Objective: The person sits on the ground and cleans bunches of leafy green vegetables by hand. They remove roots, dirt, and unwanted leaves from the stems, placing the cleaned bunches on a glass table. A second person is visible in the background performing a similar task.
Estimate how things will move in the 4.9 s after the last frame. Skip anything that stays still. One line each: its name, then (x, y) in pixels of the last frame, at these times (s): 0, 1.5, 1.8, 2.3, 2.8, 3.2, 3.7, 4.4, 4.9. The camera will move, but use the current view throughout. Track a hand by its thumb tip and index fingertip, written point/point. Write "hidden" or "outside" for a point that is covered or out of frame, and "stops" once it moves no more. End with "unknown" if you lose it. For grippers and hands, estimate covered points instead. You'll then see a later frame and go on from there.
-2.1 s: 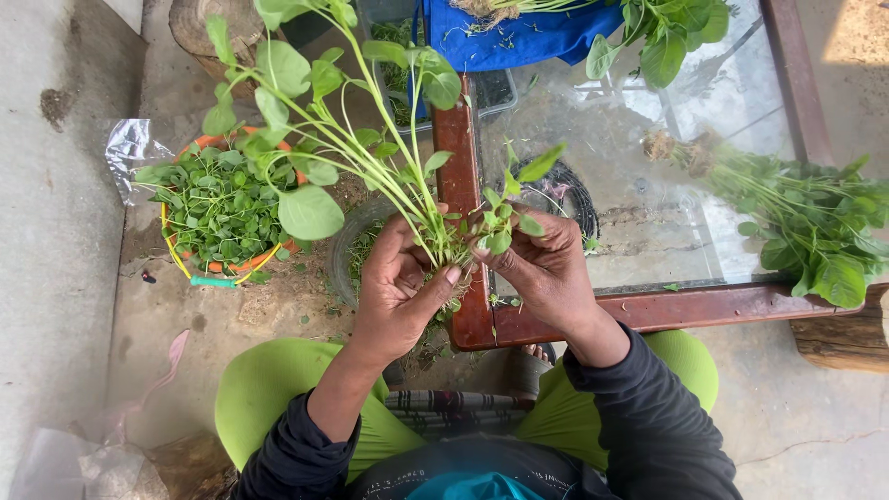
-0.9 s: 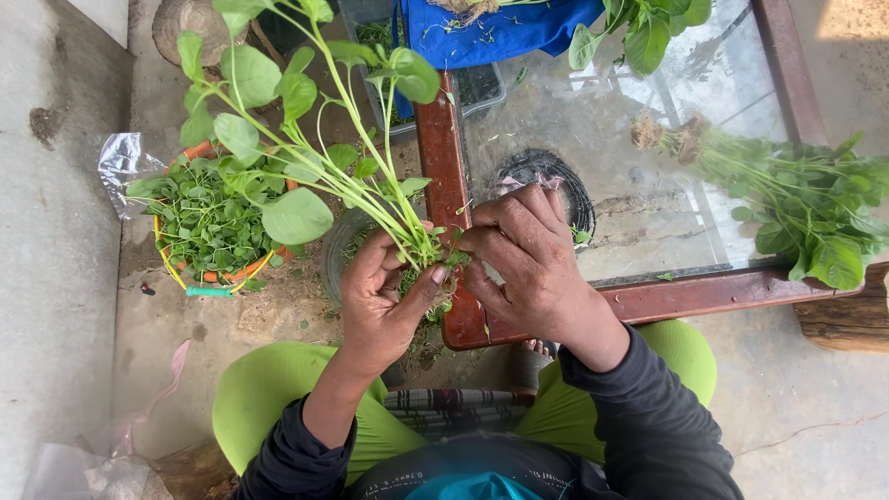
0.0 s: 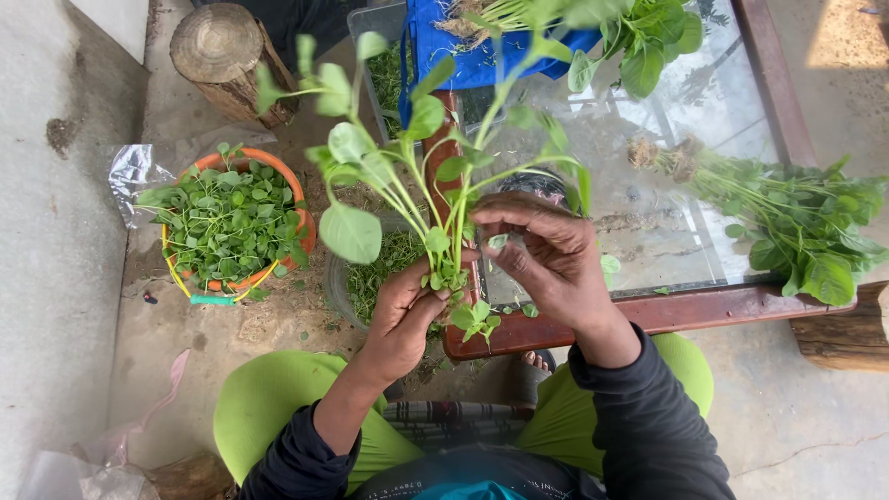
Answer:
bunch of leafy greens with roots: (431, 181) (377, 179) (357, 201) (373, 194) (343, 189) (317, 189) (305, 183) (311, 187) (295, 195)
thin sprig with small round leaves: hidden (524, 210) (526, 210) (503, 212) (528, 215) (522, 190) stops
left hand: (448, 290)/(472, 258) (420, 278)/(413, 259) (432, 286)/(414, 262) (448, 285)/(432, 267) (413, 278)/(413, 254) (399, 265)/(397, 229) (390, 258)/(385, 229) (435, 277)/(403, 221) (429, 278)/(395, 214)
right hand: (494, 245)/(480, 217) (473, 278)/(463, 267) (480, 296)/(455, 268) (470, 284)/(460, 260) (522, 216)/(509, 198) (442, 300)/(435, 253) (570, 329)/(598, 283) (499, 317)/(498, 270) (449, 289)/(427, 257)

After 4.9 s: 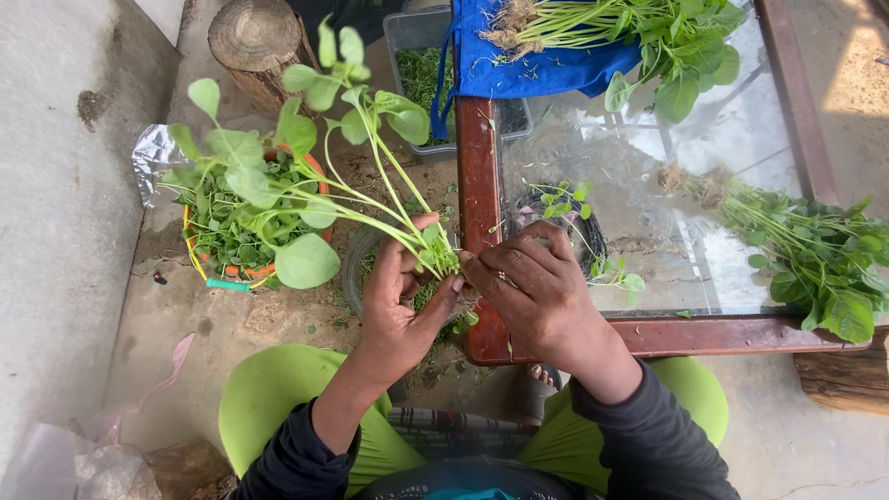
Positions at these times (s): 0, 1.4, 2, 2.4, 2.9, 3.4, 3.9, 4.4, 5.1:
bunch of leafy greens with roots: (340, 187) (332, 211) (338, 187) (318, 193) (316, 223) (329, 252) (331, 227) (356, 217) (337, 235)
left hand: (460, 282)/(435, 216) (464, 285)/(444, 219) (450, 284)/(431, 222) (430, 267)/(407, 216) (446, 284)/(421, 226) (462, 291)/(435, 224) (457, 295)/(429, 221) (454, 292)/(432, 225) (451, 293)/(433, 253)
right hand: (482, 294)/(466, 260) (466, 274)/(464, 254) (513, 224)/(517, 222) (466, 263)/(459, 238) (464, 280)/(464, 264) (477, 276)/(478, 265) (455, 291)/(458, 260) (485, 259)/(485, 254) (468, 284)/(463, 255)

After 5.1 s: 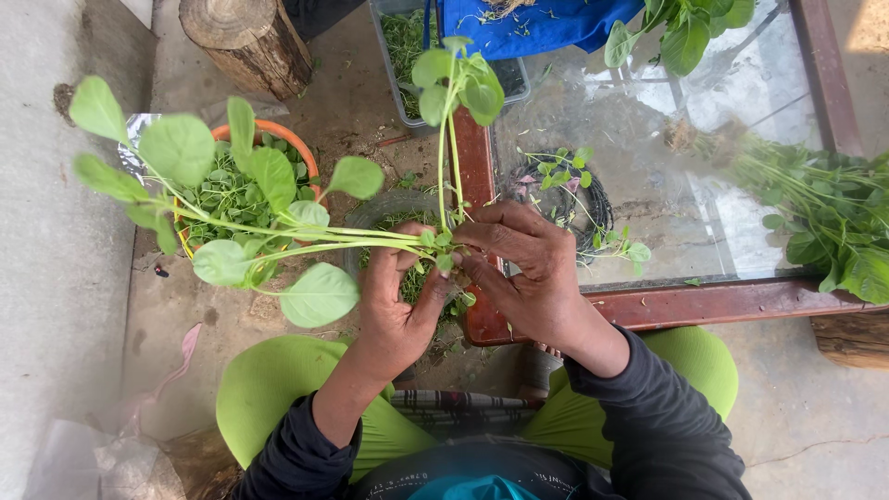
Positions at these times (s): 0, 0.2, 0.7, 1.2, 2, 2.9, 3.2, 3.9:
bunch of leafy greens with roots: (320, 215) (361, 223) (359, 208) (346, 206) (410, 195) (349, 196) (351, 180) (342, 180)
left hand: (447, 271)/(425, 230) (446, 265)/(414, 222) (437, 260)/(411, 223) (441, 264)/(416, 221) (442, 256)/(432, 223) (447, 258)/(419, 214) (434, 254)/(411, 215) (452, 265)/(426, 212)
right hand: (463, 261)/(454, 231) (473, 254)/(465, 234) (463, 250)/(458, 232) (486, 221)/(488, 210) (464, 250)/(452, 243) (477, 221)/(486, 233) (488, 213)/(486, 213) (476, 226)/(477, 228)

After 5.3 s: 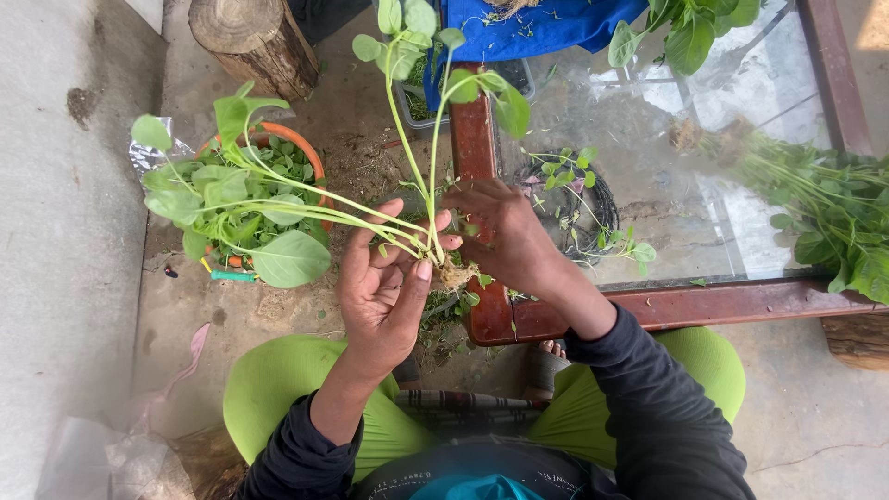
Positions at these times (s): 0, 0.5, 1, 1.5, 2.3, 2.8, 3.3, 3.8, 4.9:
bunch of leafy greens with roots: (344, 187) (320, 223) (340, 200) (307, 223) (316, 230) (324, 224) (333, 204) (331, 197) (345, 184)
left hand: (428, 262)/(398, 204) (449, 267)/(423, 213) (445, 265)/(415, 209) (447, 271)/(419, 213) (439, 266)/(404, 218) (443, 267)/(414, 217) (448, 267)/(408, 206) (453, 271)/(421, 202) (402, 252)/(385, 194)
right hand: (463, 236)/(448, 195) (448, 263)/(448, 235) (474, 238)/(474, 225) (459, 268)/(450, 239) (462, 269)/(456, 241) (485, 225)/(479, 227) (459, 248)/(448, 218) (441, 285)/(443, 245) (459, 248)/(431, 231)

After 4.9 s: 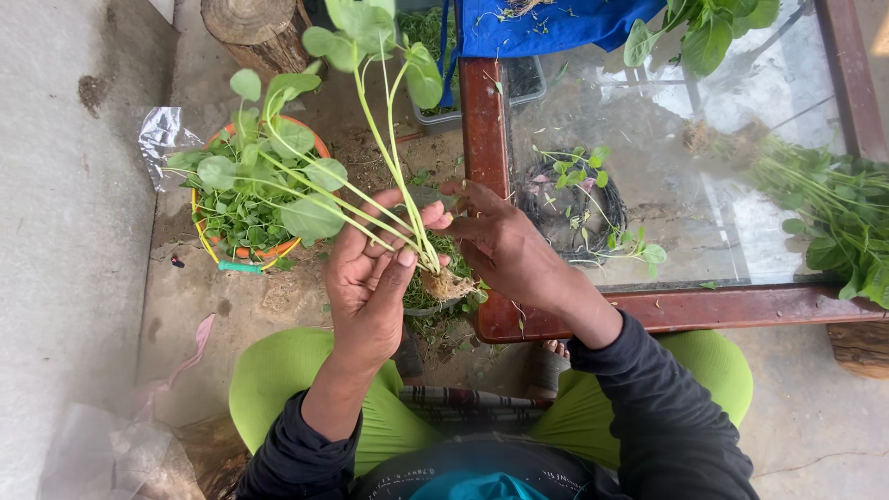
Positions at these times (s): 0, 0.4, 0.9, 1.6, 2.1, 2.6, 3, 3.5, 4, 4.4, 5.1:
bunch of leafy greens with roots: (354, 181) (401, 186) (442, 190) (425, 178) (425, 166) (372, 170) (310, 215) (300, 234) (283, 276) (307, 298) (288, 293)
left hand: (410, 248)/(393, 191) (434, 258)/(428, 203) (442, 255)/(450, 214) (466, 275)/(445, 203) (460, 275)/(450, 204) (418, 251)/(420, 204) (424, 259)/(418, 241) (422, 257)/(412, 243) (436, 264)/(428, 254) (414, 260)/(410, 252) (408, 258)/(406, 254)
right hand: (466, 246)/(439, 228) (473, 231)/(455, 204) (465, 260)/(454, 255) (473, 256)/(473, 240) (460, 266)/(459, 252) (444, 301)/(449, 255) (462, 271)/(459, 267) (471, 267)/(476, 253) (452, 271)/(456, 259) (502, 239)/(502, 238) (466, 290)/(448, 268)

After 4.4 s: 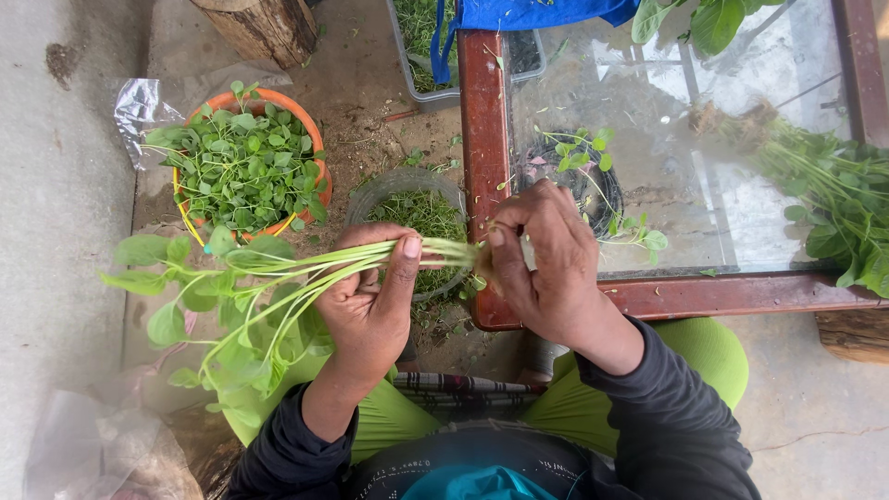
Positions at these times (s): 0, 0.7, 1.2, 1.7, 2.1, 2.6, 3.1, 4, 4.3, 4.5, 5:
bunch of leafy greens with roots: (299, 285) (278, 279) (278, 275) (271, 285) (273, 283) (292, 254) (250, 250) (226, 291) stops
left hand: (413, 247)/(409, 238) (406, 245)/(404, 240) (408, 239)/(404, 238) (403, 250)/(400, 238) (409, 257)/(408, 243) (409, 252)/(401, 220) (424, 269)/(414, 253) (432, 276)/(427, 266) (433, 276)/(429, 266) (434, 277)/(432, 266) (422, 278)/(420, 267)
right hand: (507, 227)/(507, 226) (467, 279)/(449, 257) (443, 293)/(449, 263) (505, 235)/(509, 229) (493, 249)/(495, 242) (479, 259)/(485, 236) (480, 276)/(473, 253) (479, 279)/(468, 255) (486, 280)/(468, 251) (483, 267)/(478, 252) (519, 242)/(521, 221)

